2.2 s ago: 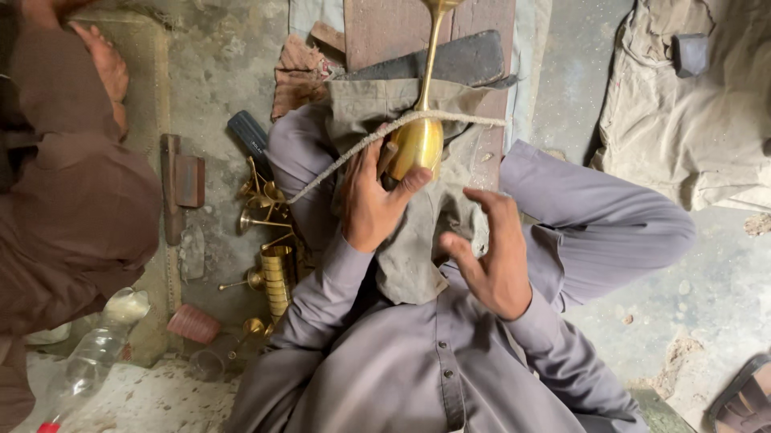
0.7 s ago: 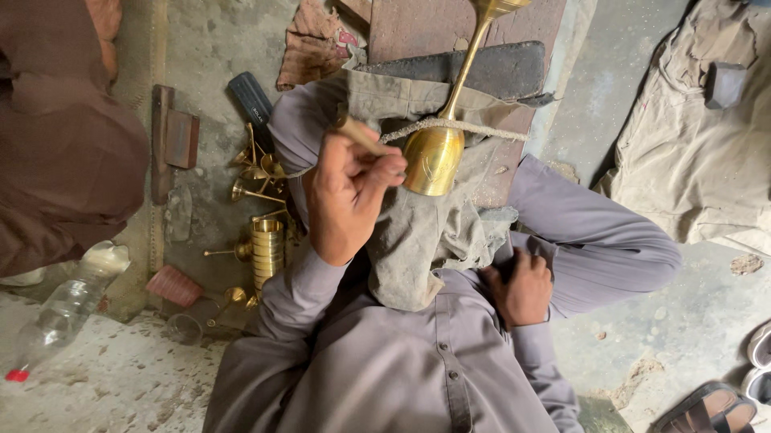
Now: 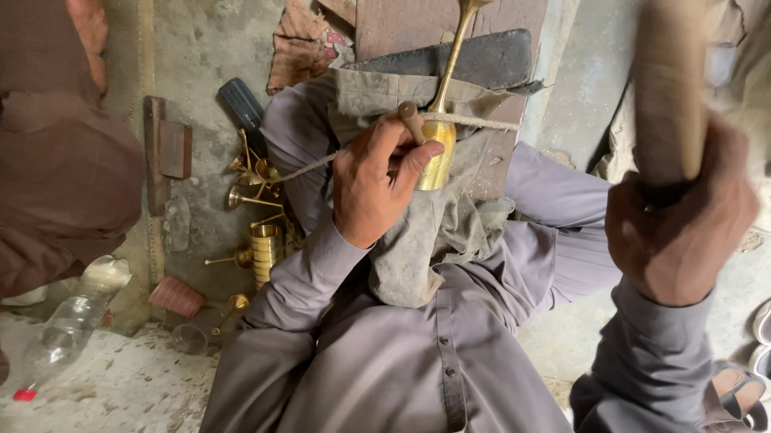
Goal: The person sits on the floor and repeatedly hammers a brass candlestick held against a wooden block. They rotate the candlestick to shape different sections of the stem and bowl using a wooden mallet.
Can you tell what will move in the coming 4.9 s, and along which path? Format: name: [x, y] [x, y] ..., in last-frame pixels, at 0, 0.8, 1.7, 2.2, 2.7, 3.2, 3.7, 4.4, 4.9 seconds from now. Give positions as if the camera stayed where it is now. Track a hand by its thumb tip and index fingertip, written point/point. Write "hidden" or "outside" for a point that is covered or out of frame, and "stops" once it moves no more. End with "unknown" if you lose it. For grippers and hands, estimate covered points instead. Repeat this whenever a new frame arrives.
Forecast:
wooden mallet stick: [669, 114] [675, 154] [574, 91] [506, 167] [593, 219] [628, 246] [589, 159] [629, 77] [542, 46]
small metal chisel: [413, 125] [499, 151] [383, 150] [431, 161] [484, 173] [496, 194] [459, 148] [415, 95] [425, 105]
left hand: [440, 145]/[417, 126] [455, 153]/[494, 137] [418, 165]/[397, 155] [418, 165]/[401, 149] [450, 173]/[486, 159] [454, 177]/[488, 178] [450, 162]/[469, 134] [444, 123]/[421, 99] [451, 122]/[425, 111]
right hand: [658, 181]/[703, 132] [642, 203]/[656, 182] [597, 165]/[645, 107] [552, 176]/[571, 124] [571, 248]/[602, 229] [568, 236]/[615, 224] [633, 176]/[653, 142] [657, 140]/[685, 81] [647, 54]/[650, 15]

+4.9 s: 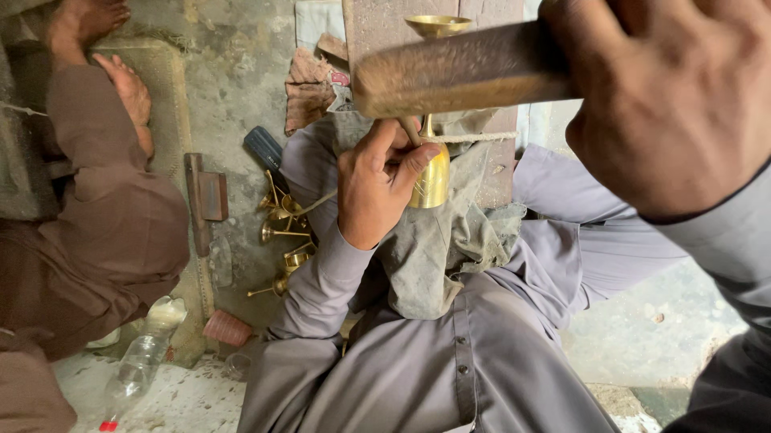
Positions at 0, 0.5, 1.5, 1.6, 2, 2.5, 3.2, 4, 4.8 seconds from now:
wooden mallet stick: [500, 70] [514, 50] [521, 74] [538, 103] [551, 115] [615, 129] [664, 144] [607, 120] [623, 118]
small metal chisel: [411, 131] [408, 124] [424, 137] [431, 150] [439, 148] [479, 131] [483, 113] [490, 132] [491, 135]
left hand: [436, 144]/[413, 136] [437, 143]/[417, 135] [446, 153]/[424, 147] [448, 156]/[426, 148] [455, 159]/[434, 145] [475, 165]/[467, 135] [485, 147]/[476, 98] [486, 158]/[488, 116] [485, 163]/[486, 120]
right hand: [598, 64]/[590, 32] [625, 75]/[602, 41] [606, 109]/[596, 79] [609, 115]/[597, 85] [633, 140]/[625, 91] [641, 159]/[649, 124] [644, 197]/[674, 168] [644, 143]/[653, 120] [649, 144]/[653, 134]

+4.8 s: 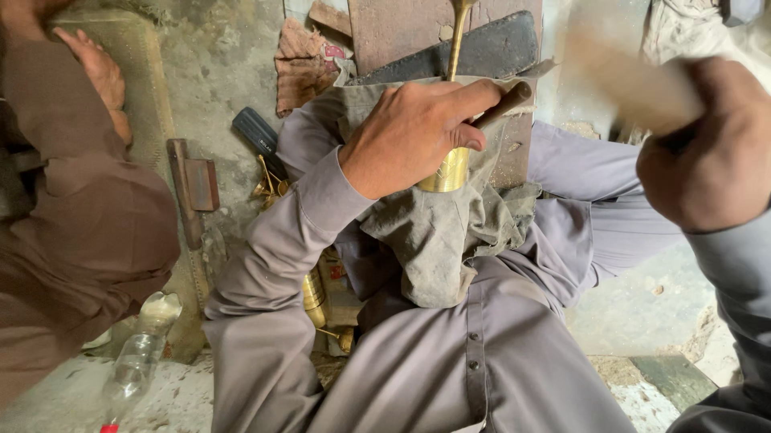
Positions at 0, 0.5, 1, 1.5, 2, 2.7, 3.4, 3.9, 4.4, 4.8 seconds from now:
wooden mallet stick: [638, 87] [716, 68] [604, 86] [597, 75] [577, 120] [481, 150] [634, 107] [554, 71] [574, 67] [727, 63]
small metal chisel: [499, 109] [495, 113] [485, 119] [453, 112] [398, 133] [405, 120] [411, 107] [425, 115] [438, 123] [484, 118]
left hand: [492, 142]/[494, 93] [488, 147]/[488, 105] [485, 150]/[482, 106] [467, 142]/[455, 98] [427, 144]/[411, 138] [431, 158]/[417, 148] [437, 124]/[420, 106] [453, 135]/[432, 116] [461, 139]/[444, 110] [486, 149]/[479, 112]
right hand: [666, 114]/[673, 103] [670, 104]/[695, 64] [679, 102]/[684, 57] [677, 102]/[664, 56] [656, 137]/[650, 71] [606, 137]/[569, 74] [653, 165]/[660, 106] [661, 98]/[646, 33] [678, 74]/[648, 10] [680, 99]/[676, 64]

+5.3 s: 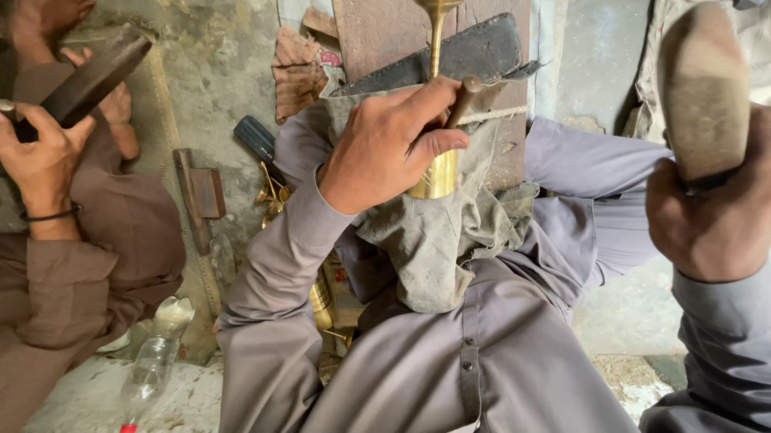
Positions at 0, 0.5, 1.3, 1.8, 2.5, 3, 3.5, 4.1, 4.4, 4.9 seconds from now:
wooden mallet stick: [705, 102] [600, 90] [590, 99] [672, 28] [722, 62] [677, 44] [567, 101] [671, 98] [648, 105] [633, 87]
small metal chisel: [460, 106] [466, 124] [415, 106] [421, 100] [496, 101] [476, 106] [420, 166] [387, 98] [447, 108] [482, 124]
left hand: [474, 144]/[458, 105] [474, 150]/[462, 111] [443, 123]/[419, 109] [450, 115]/[421, 110] [499, 132]/[488, 90] [485, 136]/[464, 98] [457, 147]/[438, 122] [426, 128]/[403, 97] [455, 149]/[448, 96] [464, 148]/[478, 109]
right hand: [678, 161]/[700, 127] [672, 119]/[661, 78] [682, 104]/[669, 61] [681, 69]/[666, 14] [682, 100]/[699, 69] [664, 82]/[668, 54] [675, 100]/[650, 53] [692, 147]/[709, 100] [690, 147]/[697, 103] [668, 95]/[666, 76]

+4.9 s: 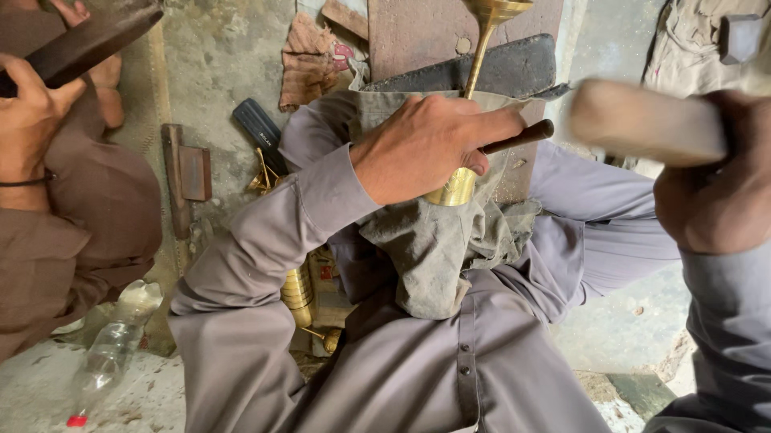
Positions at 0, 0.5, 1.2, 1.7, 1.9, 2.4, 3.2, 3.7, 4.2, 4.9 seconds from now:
wooden mallet stick: [657, 124] [584, 77] [668, 156] [604, 157] [721, 103] [621, 108] [596, 28] [612, 155] [622, 228] [602, 224]
small metal chisel: [516, 138] [455, 125] [503, 157] [462, 152] [454, 122] [482, 138] [451, 121] [415, 109] [297, 173] [299, 191]
left hand: [492, 159]/[516, 122] [472, 153]/[455, 112] [475, 166]/[505, 146] [462, 169]/[466, 134] [463, 158]/[458, 121] [476, 164]/[478, 127] [463, 158]/[446, 120] [432, 140]/[412, 124] [331, 180]/[311, 167] [329, 199]/[307, 181]
right hand: [686, 136]/[691, 119] [683, 98]/[679, 56] [657, 166]/[678, 137] [669, 165]/[683, 116] [673, 162]/[689, 117] [671, 113]/[682, 71] [682, 77]/[673, 43] [661, 172]/[665, 138] [583, 247]/[606, 238] [565, 245]/[592, 237]

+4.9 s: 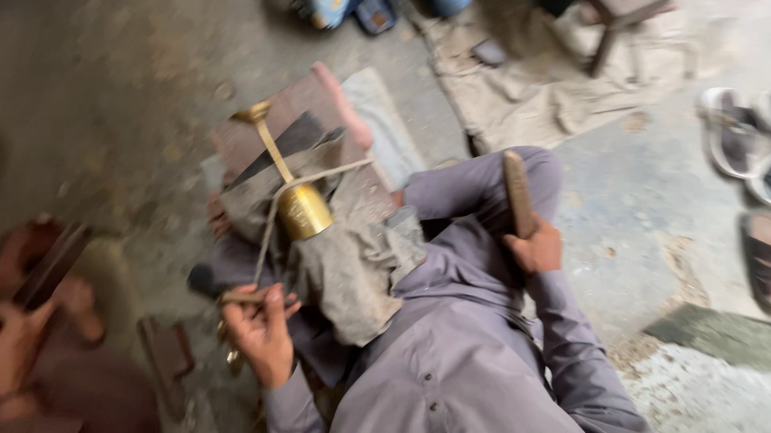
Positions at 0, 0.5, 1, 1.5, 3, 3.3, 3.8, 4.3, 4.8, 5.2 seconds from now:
wooden mallet stick: [520, 204] [536, 209] [496, 143] [419, 115] [408, 132] [389, 145] [411, 125] [410, 156] [431, 118] [394, 121]
small metal chisel: [249, 297] [251, 272] [317, 189] [339, 178] [337, 182] [337, 182] [338, 181] [339, 181] [325, 181] [326, 178]
left hand: [274, 292]/[254, 288] [278, 268]/[257, 255] [337, 199]/[322, 180] [351, 196]/[339, 178] [347, 198]/[339, 183] [348, 197]/[344, 176] [349, 197]/[347, 168] [350, 196]/[339, 184] [340, 195]/[333, 168] [341, 194]/[334, 172]
right hand: [507, 237]/[524, 218] [517, 241]/[539, 233] [477, 204]/[490, 171] [420, 158]/[416, 123] [426, 158]/[415, 133] [429, 151]/[417, 120] [438, 151]/[429, 122] [456, 166]/[445, 132] [469, 144]/[451, 101] [446, 121]/[408, 84]

